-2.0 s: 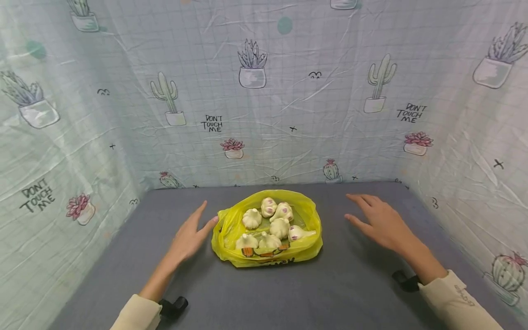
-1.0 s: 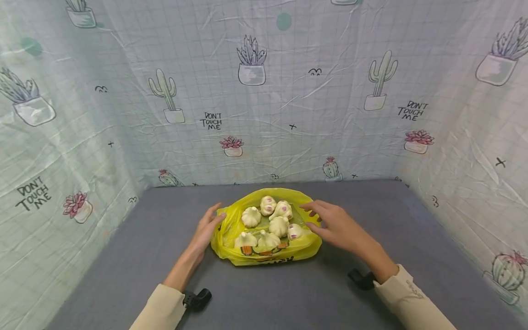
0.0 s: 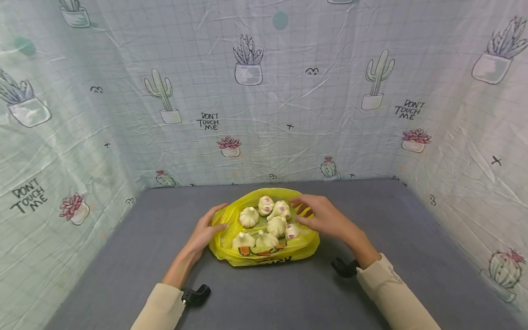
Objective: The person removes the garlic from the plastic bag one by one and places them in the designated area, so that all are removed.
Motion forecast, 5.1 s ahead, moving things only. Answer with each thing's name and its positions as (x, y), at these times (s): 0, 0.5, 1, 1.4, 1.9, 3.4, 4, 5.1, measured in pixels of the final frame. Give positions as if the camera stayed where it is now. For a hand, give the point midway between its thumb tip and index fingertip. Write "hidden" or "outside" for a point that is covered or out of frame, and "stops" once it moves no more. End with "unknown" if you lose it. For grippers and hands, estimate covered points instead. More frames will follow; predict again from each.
white garlic bulb: (276, 226) (276, 226) (276, 226) (276, 226) (276, 227) (284, 209) (296, 199) (314, 188)
right hand: (289, 212) (281, 209) (278, 214) (278, 215) (278, 223) (292, 202) (303, 193) (323, 180)

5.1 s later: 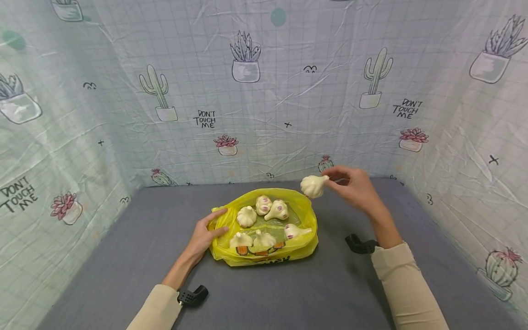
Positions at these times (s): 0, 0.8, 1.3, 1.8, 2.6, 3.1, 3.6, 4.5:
white garlic bulb: (312, 187) (320, 182) (320, 179) (323, 180) (325, 187) stops
right hand: (322, 179) (330, 174) (330, 170) (331, 171) (329, 177) (328, 179) stops

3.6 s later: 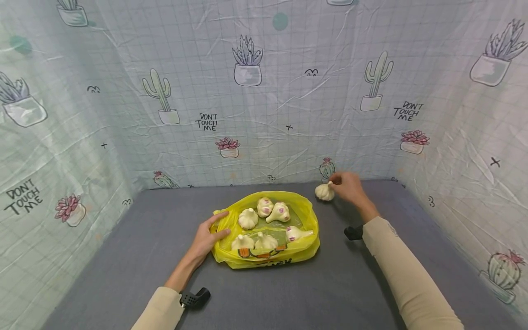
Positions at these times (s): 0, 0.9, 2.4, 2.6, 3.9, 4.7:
right hand: (328, 183) (329, 183) (332, 185) (332, 185) (321, 178) (294, 199)

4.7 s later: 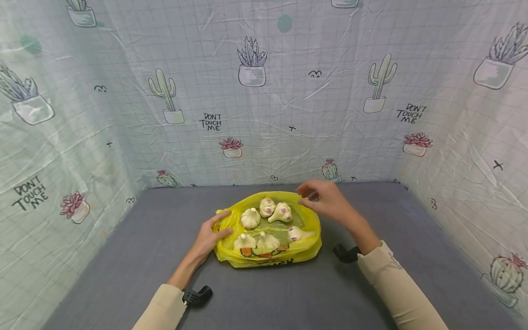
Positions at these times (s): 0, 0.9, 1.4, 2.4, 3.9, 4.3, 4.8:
white garlic bulb: (268, 243) (268, 243) (268, 243) (268, 243) (268, 237) (270, 232) (273, 226)
right hand: (297, 199) (270, 219) (261, 228) (259, 237) (263, 226) (267, 221) (272, 216)

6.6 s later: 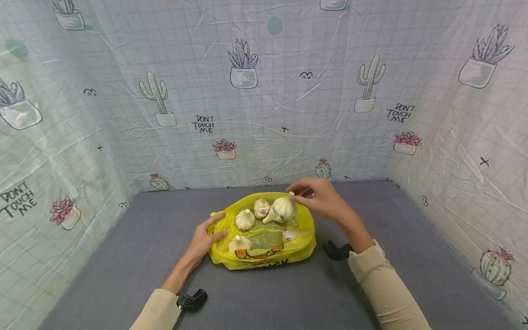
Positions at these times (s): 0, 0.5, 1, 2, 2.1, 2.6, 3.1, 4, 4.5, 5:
white garlic bulb: (285, 207) (291, 203) (297, 198) (306, 192) (308, 191) (315, 187) (323, 185) (335, 183) (341, 182) (344, 183)
right hand: (287, 196) (293, 192) (300, 188) (310, 182) (312, 181) (318, 177) (328, 174) (340, 171) (346, 170) (348, 172)

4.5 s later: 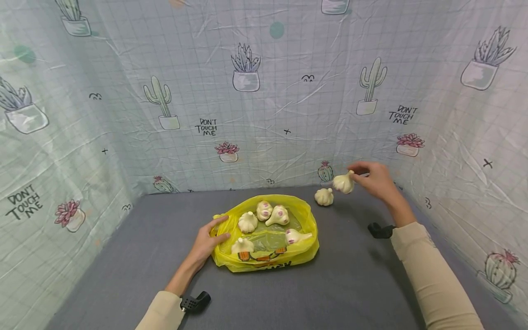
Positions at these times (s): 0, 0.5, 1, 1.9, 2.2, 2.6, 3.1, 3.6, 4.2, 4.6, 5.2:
white garlic bulb: (343, 183) (346, 185) (347, 189) (348, 193) (347, 194) (347, 195) stops
right hand: (348, 172) (350, 174) (352, 177) (351, 182) (351, 183) (350, 185) (350, 186) (350, 187) (347, 189) stops

